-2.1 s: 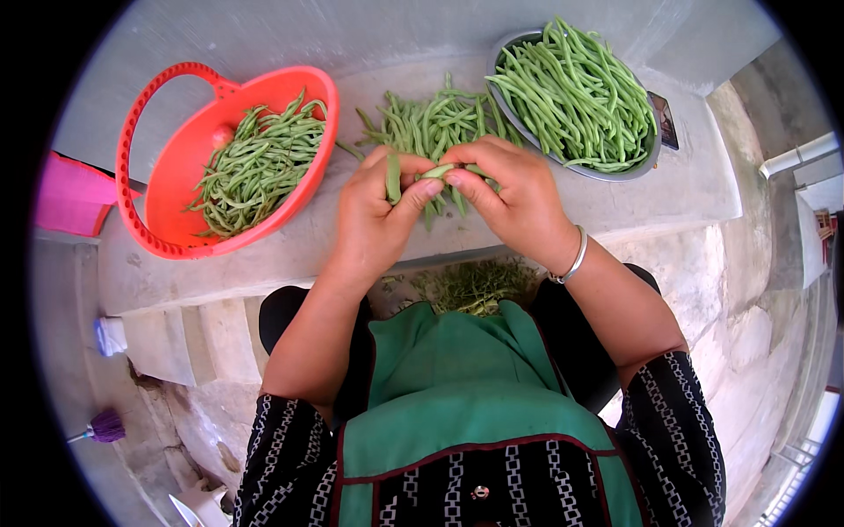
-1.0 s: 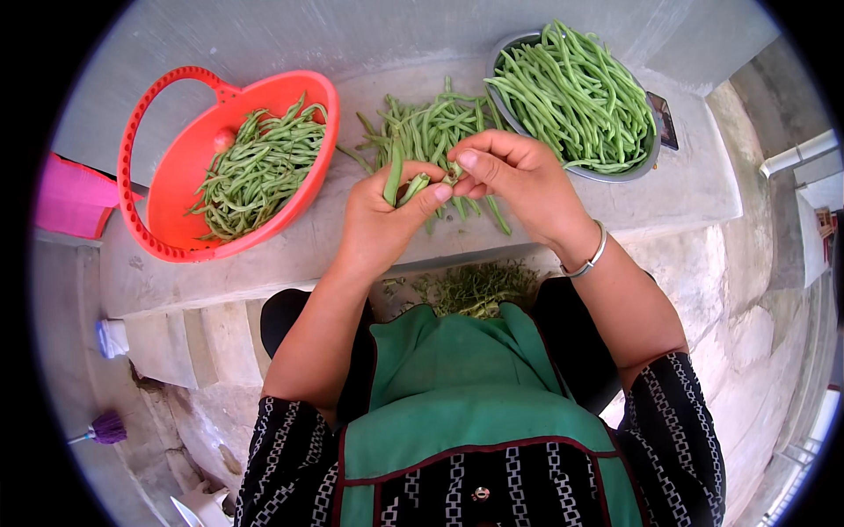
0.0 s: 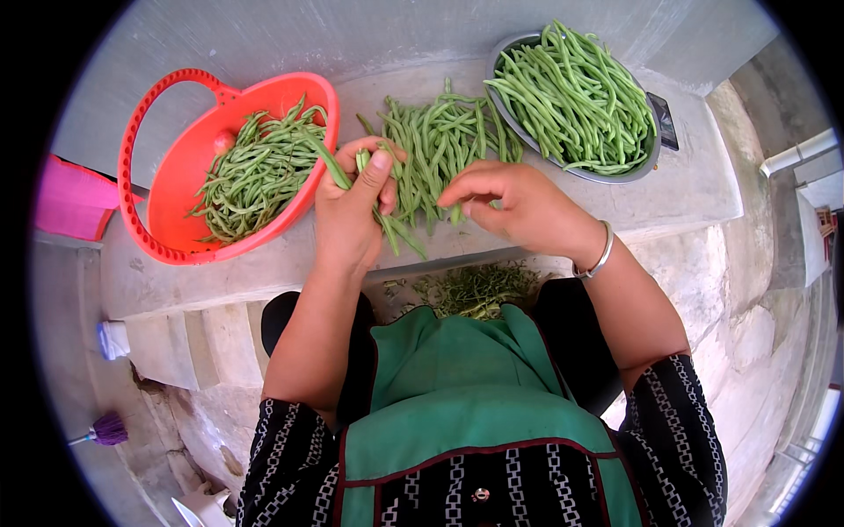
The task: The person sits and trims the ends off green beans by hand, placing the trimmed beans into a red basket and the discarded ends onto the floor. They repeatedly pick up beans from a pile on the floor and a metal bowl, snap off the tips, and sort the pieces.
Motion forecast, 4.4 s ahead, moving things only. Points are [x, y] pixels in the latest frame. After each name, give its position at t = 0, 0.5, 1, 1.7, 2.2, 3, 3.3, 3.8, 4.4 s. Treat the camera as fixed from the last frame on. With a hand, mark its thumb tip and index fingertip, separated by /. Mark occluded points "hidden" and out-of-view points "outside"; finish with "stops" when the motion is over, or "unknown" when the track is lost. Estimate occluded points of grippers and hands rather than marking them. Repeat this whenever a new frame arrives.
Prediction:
green bean: [385, 221] [412, 224] [552, 172] hidden hidden hidden hidden hidden hidden
long green bean: [353, 191] [390, 194] [541, 154] [441, 189] [422, 200] [449, 245] [437, 184] [442, 196] [309, 212]
left hand: [387, 153]/[393, 149] [415, 158]/[429, 159] [558, 117]/[565, 123] [472, 155]/[483, 164] [438, 211]/[440, 207] [436, 167]/[458, 193] [440, 186]/[435, 199] [437, 200]/[431, 192] [202, 148]/[218, 136]
right hand: [460, 195]/[443, 184] [481, 182]/[484, 172] [577, 168]/[578, 157] [596, 143]/[594, 127] [466, 190]/[454, 179] [450, 167]/[446, 155] [459, 186]/[461, 175] [458, 203]/[462, 218] [432, 236]/[417, 207]

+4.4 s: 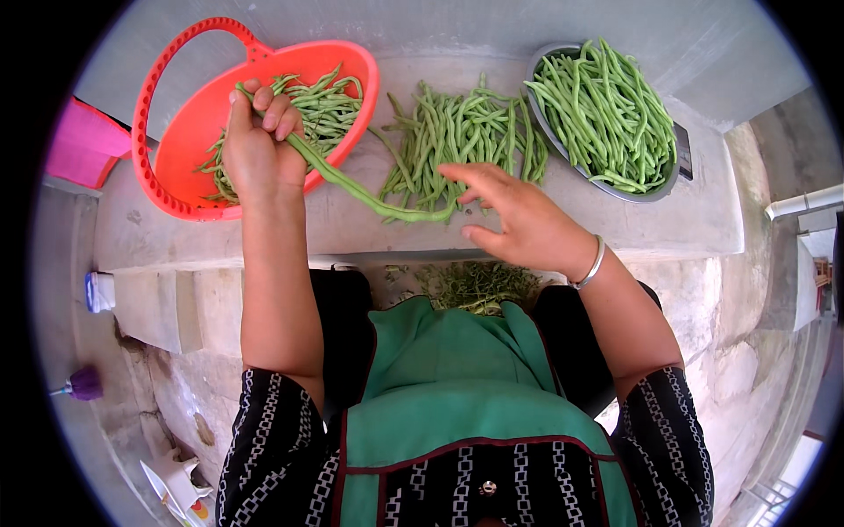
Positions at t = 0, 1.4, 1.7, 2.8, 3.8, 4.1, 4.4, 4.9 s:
long green bean: [336, 179] [440, 116] [451, 90] hidden hidden hidden hidden hidden
long green bean: hidden hidden hidden hidden hidden hidden [288, 53] [383, 2]
thin curved green bean: hidden hidden hidden hidden hidden hidden [276, 43] outside
left hand: [234, 94]/[255, 84] [454, 157]/[472, 142] [492, 130]/[490, 118] [232, 129]/[239, 121] [207, 134]/[213, 124] [205, 137]/[210, 124] [213, 127]/[223, 115] [338, 96]/[338, 67]
right hand: [463, 222]/[453, 190] [493, 211]/[503, 207] [507, 171]/[517, 179] [324, 127]/[321, 128] [276, 152]/[285, 139] [296, 145]/[301, 143] [283, 64]/[282, 74] outside

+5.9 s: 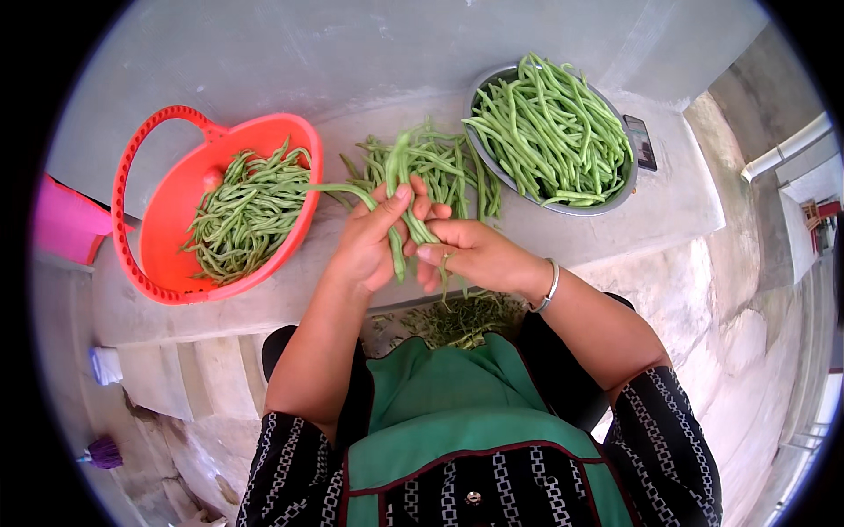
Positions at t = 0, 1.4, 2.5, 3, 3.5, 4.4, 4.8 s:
long green bean: [402, 198] [406, 201] [291, 208] [323, 212] [361, 242] [381, 230] [419, 198]
thin curved green bean: [369, 202] [351, 238] [201, 224] [213, 221] [294, 233] [332, 230] [367, 156]
left hand: [400, 183]/[429, 182] [419, 240]/[410, 225] [205, 190]/[224, 170] [215, 192]/[230, 173] [277, 173]/[296, 162] [335, 166]/[347, 171] [391, 135]/[394, 146]
right hand: [421, 259]/[412, 262] [460, 228]/[453, 215] [466, 237]/[453, 225] [447, 203]/[446, 187] [454, 288]/[445, 276] [436, 171]/[441, 149] [471, 206]/[475, 175]

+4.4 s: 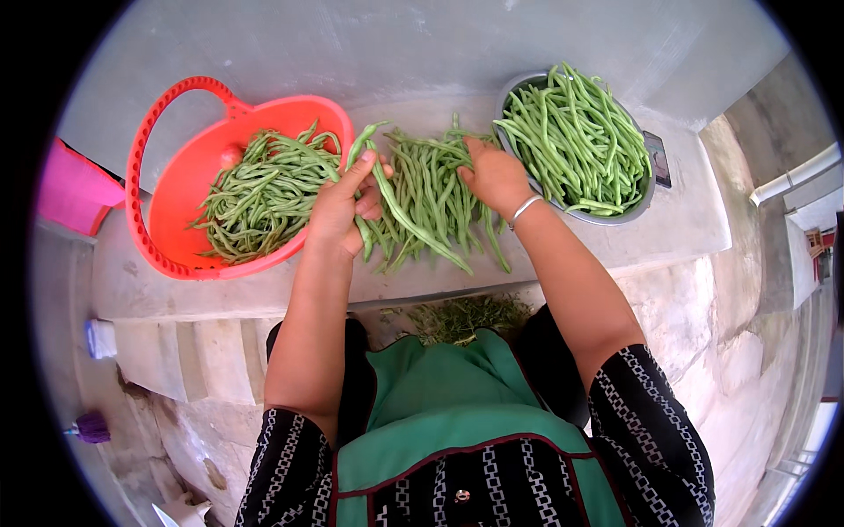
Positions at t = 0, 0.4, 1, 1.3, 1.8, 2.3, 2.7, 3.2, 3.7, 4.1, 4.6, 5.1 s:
long green bean: [409, 221] [444, 194] [417, 189] [433, 220] [360, 189] [429, 168] [433, 171] [464, 163] hidden hidden hidden hidden
thin curved green bean: [359, 217] [395, 148] [379, 207] [423, 241] [302, 192] [345, 199] [378, 191] [390, 189] [419, 187] [445, 202] [403, 186] [395, 167]
left hand: [369, 153]/[380, 159] [421, 129]/[422, 140] [409, 195]/[419, 192] [427, 242]/[425, 236] [319, 150]/[339, 154] [390, 180]/[392, 174] [411, 182]/[407, 173] [409, 175]/[420, 176] [419, 198]/[416, 187] [444, 210]/[441, 196] [363, 156]/[366, 151] [331, 156]/[327, 143]
right hand: [463, 169]/[469, 148] [496, 206]/[501, 176] [452, 195]/[463, 188] [456, 222]/[460, 217] [471, 236]/[469, 222] [506, 154]/[498, 162] [443, 271]/[441, 259] [479, 185]/[478, 168] [473, 186]/[473, 175] [462, 202]/[466, 196] [464, 225]/[457, 202] [458, 195]/[452, 209]

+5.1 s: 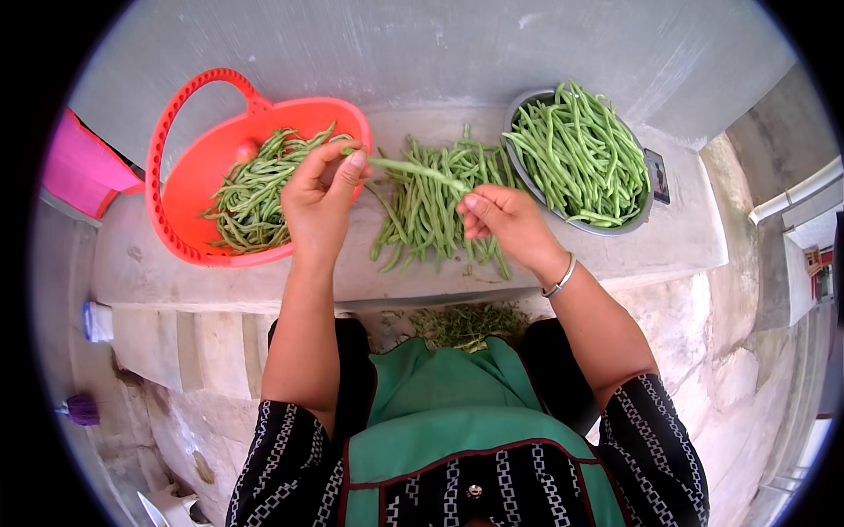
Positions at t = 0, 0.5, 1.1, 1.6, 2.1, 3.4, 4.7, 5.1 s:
thin curved green bean: [411, 169] [470, 259] hidden hidden hidden hidden hidden hidden
bunch of green beans: hidden hidden hidden hidden hidden hidden [235, 128] [398, 174]
left hand: [354, 153]/[351, 142] [465, 235]/[464, 220] [465, 185]/[457, 178] [415, 147]/[422, 141] [441, 303]/[426, 297] [264, 183]/[278, 159] [204, 106]/[215, 101] [376, 143]/[390, 141]
right hand: [467, 199]/[461, 212] [477, 228]/[491, 226] [472, 245]/[475, 235] [482, 196]/[474, 185] [468, 286]/[462, 274] [297, 184]/[289, 177] [466, 219]/[456, 210] [437, 233]/[452, 205]

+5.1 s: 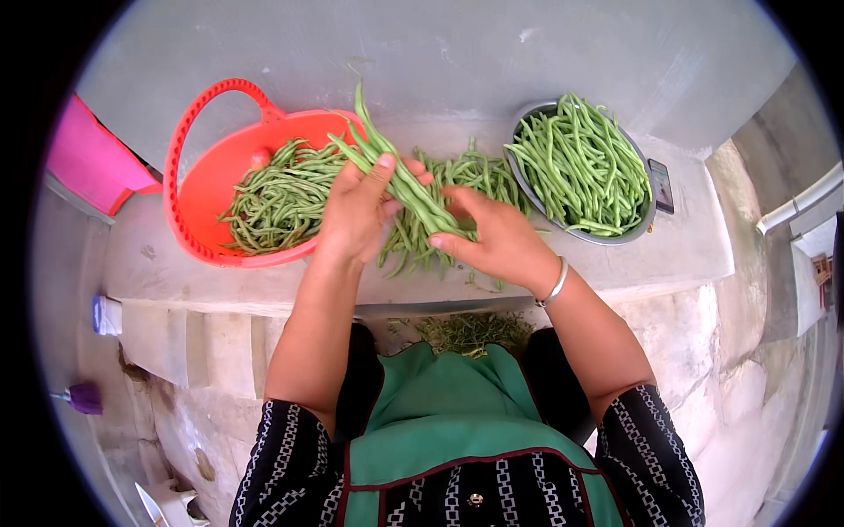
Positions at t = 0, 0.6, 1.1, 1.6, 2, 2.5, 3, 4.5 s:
bunch of green beans: [402, 182] [445, 216] [339, 188] [447, 223] [376, 212] [329, 208] [368, 214] [438, 250]
straight green bean: hidden [474, 197] [502, 216] [475, 213] [435, 215] [405, 191] [427, 198] hidden
left hand: [383, 152]/[395, 150] [462, 224]/[460, 219] [371, 170]/[370, 167] [478, 235]/[480, 224] [399, 182]/[403, 183] [312, 156]/[331, 154] [378, 175]/[393, 176] [466, 233]/[473, 236]
right hand: [438, 238]/[454, 212] [511, 183]/[513, 168] [548, 207]/[549, 194] [488, 211]/[492, 201] [479, 209]/[481, 200] [490, 224]/[487, 199] [485, 222]/[484, 224] [478, 211]/[478, 210]

